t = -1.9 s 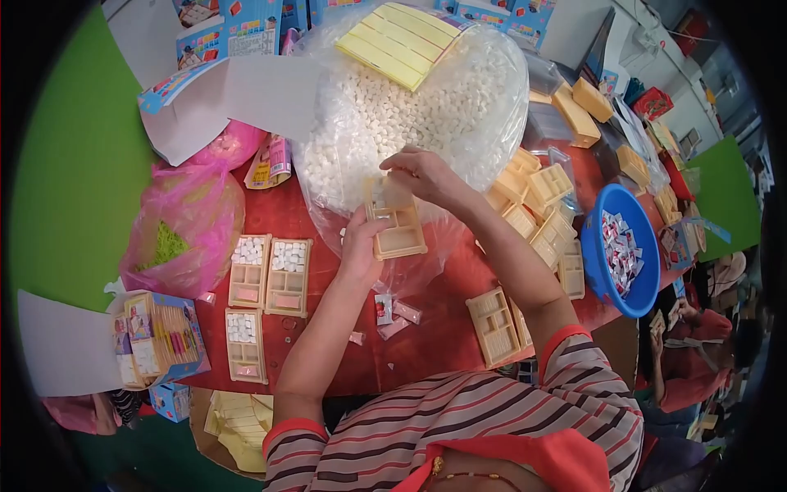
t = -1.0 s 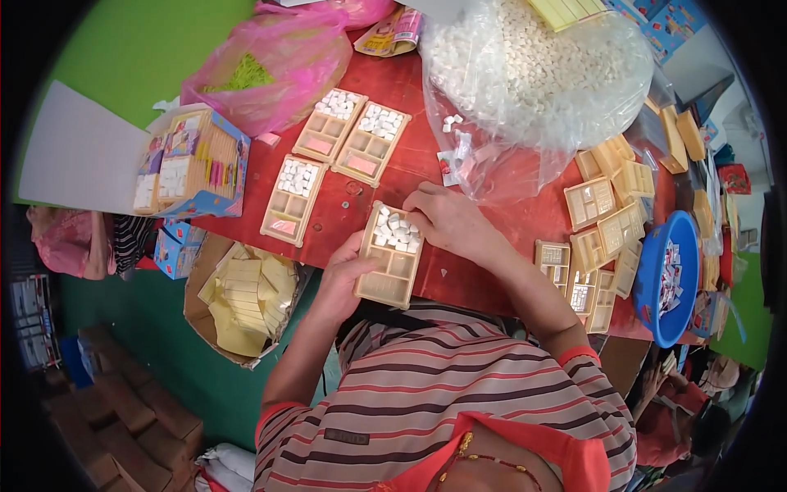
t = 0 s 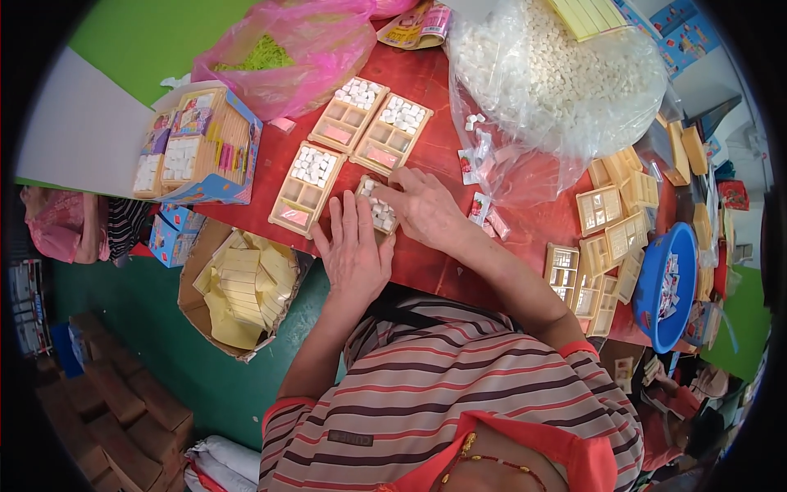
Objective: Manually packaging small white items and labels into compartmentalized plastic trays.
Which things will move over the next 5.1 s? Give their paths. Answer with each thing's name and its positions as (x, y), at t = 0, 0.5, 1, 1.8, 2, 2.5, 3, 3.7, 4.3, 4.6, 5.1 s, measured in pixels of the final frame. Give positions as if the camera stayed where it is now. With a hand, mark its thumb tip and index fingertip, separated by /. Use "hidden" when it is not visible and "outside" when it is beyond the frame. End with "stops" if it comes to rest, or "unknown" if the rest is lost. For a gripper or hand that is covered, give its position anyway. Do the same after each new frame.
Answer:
small pink packet: hidden (428, 219) (428, 219) (420, 219) (354, 243) (347, 246) (340, 249) stops
left hand: (387, 238)/(360, 196) (388, 228)/(375, 184) (381, 223)/(362, 177) (302, 242)/(293, 213) (309, 265)/(299, 238) (342, 266)/(341, 241) (469, 204)/(478, 183) (511, 151)/(516, 128) (479, 163)/(486, 150) (305, 51)/(297, 50) (277, 52)/(271, 53)
right hand: (397, 206)/(381, 190) (438, 195)/(433, 180) (485, 164)/(490, 154) (432, 224)/(438, 224) (365, 248)/(370, 242) (481, 202)/(478, 183) (574, 164)/(573, 158) (614, 140)/(609, 137) (557, 190)/(558, 180) (562, 203)/(565, 189) (559, 211)/(561, 202)

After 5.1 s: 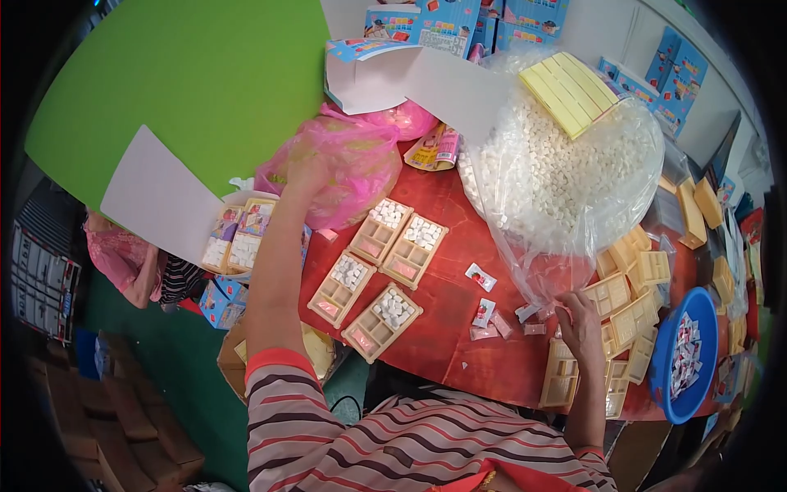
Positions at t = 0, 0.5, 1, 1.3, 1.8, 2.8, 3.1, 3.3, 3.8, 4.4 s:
beige compartment tray: (561, 374) (561, 374) (561, 374) (561, 374) (561, 374) (554, 361) (508, 350) (511, 332) (524, 270) (531, 203)
left hand: (321, 169)/(316, 169) (312, 160)/(314, 162) (358, 317)/(359, 319) (354, 337)/(355, 343) (355, 337)/(352, 337) (501, 378)/(514, 359) (480, 328)/(504, 326) (484, 323)/(509, 316) (488, 278)/(511, 249) (518, 209)/(524, 191)
right hand: (559, 308)/(561, 299) (550, 301)/(552, 286) (419, 332)/(415, 317) (410, 341)/(405, 329) (412, 342)/(407, 330) (535, 374)/(541, 368) (495, 395)/(492, 381) (500, 383)/(494, 371) (555, 196)/(555, 178) (539, 177)/(540, 174)

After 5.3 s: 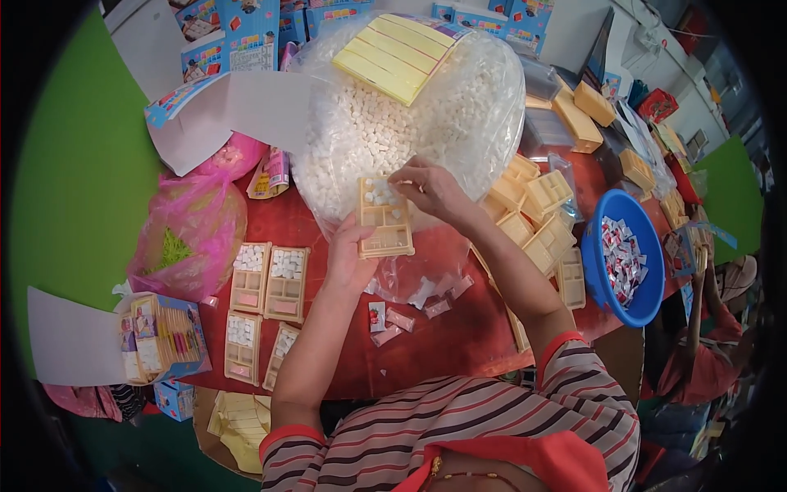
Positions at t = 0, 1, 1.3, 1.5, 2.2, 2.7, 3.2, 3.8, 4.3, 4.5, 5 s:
beige compartment tray: (385, 215) (354, 329) (341, 280) (336, 278) (326, 278) stops
small pink packet: (400, 320) (400, 320) (400, 320) (400, 320) (400, 320) (400, 320) (394, 309) (393, 307) (346, 332) (332, 305) hidden
left hand: (371, 229)/(378, 200) (341, 360)/(345, 329) (338, 363)/(325, 335) (364, 372)/(356, 341) (354, 319)/(343, 292) (377, 340)/(371, 320) (382, 336)/(372, 308) (379, 339)/(370, 314) (344, 334)/(347, 319) (333, 341)/(324, 320) (334, 332)/(325, 309)
right hand: (402, 188)/(394, 180) (361, 291)/(348, 285) (356, 249)/(343, 242) (348, 243)/(344, 235) (375, 283)/(369, 275) (407, 314)/(410, 307) (410, 311)/(410, 307) (409, 310)/(408, 304) (359, 324)/(363, 320) (345, 305)/(351, 303) (362, 280)/(364, 273)

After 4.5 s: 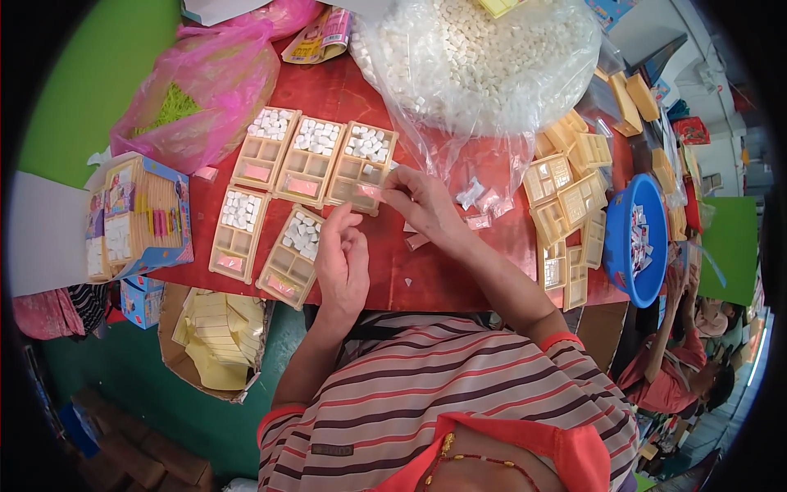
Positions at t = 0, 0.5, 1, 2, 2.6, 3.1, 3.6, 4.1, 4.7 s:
beige compartment tray: (550, 221) (550, 221) (550, 221) (550, 221) (553, 227) (506, 250) (440, 280) (374, 283) (373, 280)
white strawberry sachet: (404, 173) (396, 168) (391, 171) (357, 193) stops
left hand: (360, 237)/(356, 209) (360, 227)/(356, 197) (366, 229)/(360, 207) (362, 233)/(361, 200) (435, 274)/(447, 248) (446, 257)/(436, 200) (366, 272)/(349, 224) (354, 295)/(348, 247) (359, 298)/(349, 264)
right hand: (382, 197)/(387, 197) (401, 174)/(407, 168) (406, 178)/(408, 173) (458, 205)/(457, 191) (533, 229)/(540, 223) (560, 257)/(550, 243) (468, 326)/(469, 312) (424, 273)/(420, 264) (431, 247)/(431, 243)

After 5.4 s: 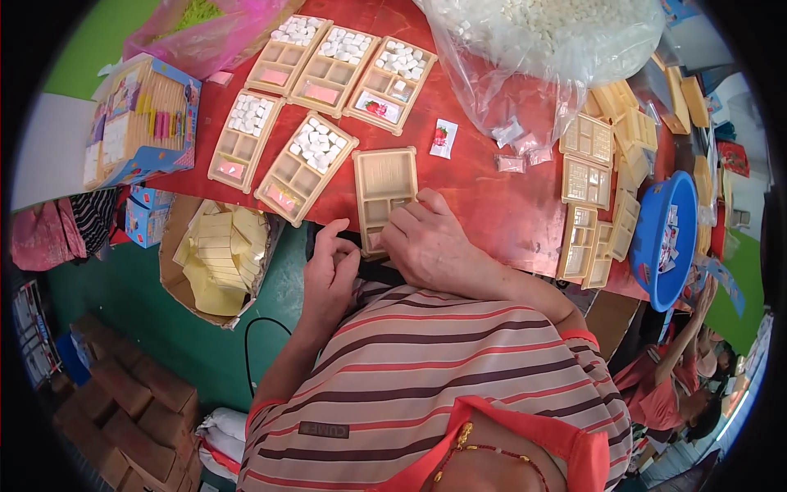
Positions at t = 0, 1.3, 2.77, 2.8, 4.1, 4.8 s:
white strawberry sachet: (443, 138) (443, 138) (443, 138) (443, 138) (392, 230) (402, 232)
bunch of thin green sticks: hidden hidden (338, 197) (334, 197) (321, 188) (330, 192)
left hand: (352, 254)/(344, 223) (226, 16)/(216, 19) (341, 198)/(348, 191) (337, 197)/(344, 190) (320, 186)/(330, 180) (330, 187)/(341, 183)
right hand: (390, 247)/(397, 242) (431, 232)/(421, 217) (420, 216)/(419, 209) (420, 220)/(418, 213) (405, 232)/(407, 229) (417, 217)/(422, 207)

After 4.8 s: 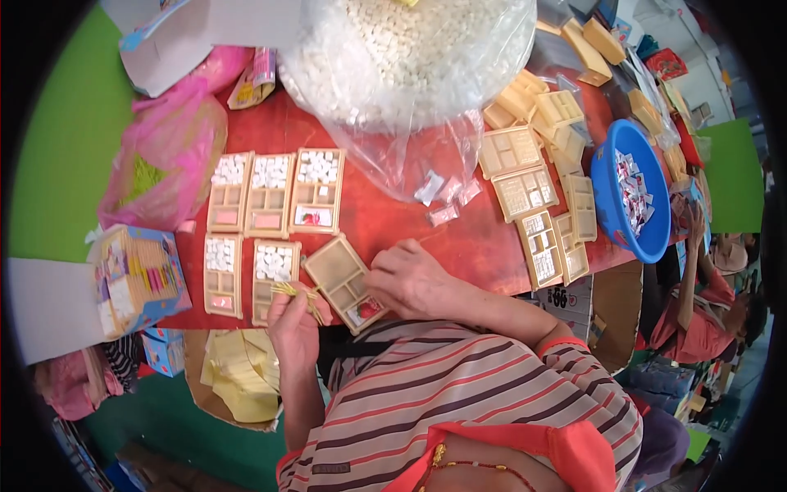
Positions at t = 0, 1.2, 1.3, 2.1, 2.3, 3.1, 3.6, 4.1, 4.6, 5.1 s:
beige compartment tray: (541, 248) (541, 248) (543, 237) (462, 267) (430, 259) (475, 249) stops
bunch of thin green sticks: (299, 296) (423, 263) (428, 266) (382, 259) (361, 263) (421, 272) (414, 263) (439, 262) (437, 265) (433, 267)
left hand: (298, 293)/(305, 286) (424, 263)/(432, 265) (428, 265)/(436, 267) (378, 257)/(390, 258) (356, 263)/(369, 261) (419, 271)/(430, 272) (417, 262)/(426, 264) (439, 262)/(446, 267) (438, 266)/(444, 271) (434, 269)/(442, 272)
right hand: (376, 291)/(376, 282) (485, 259)/(487, 239) (517, 252)/(527, 231) (452, 287)/(456, 276) (442, 293)/(437, 282) (457, 278)/(456, 267) (481, 279)/(484, 270) (499, 217)/(510, 203) (512, 226)/(516, 226) (516, 227)/(520, 225)

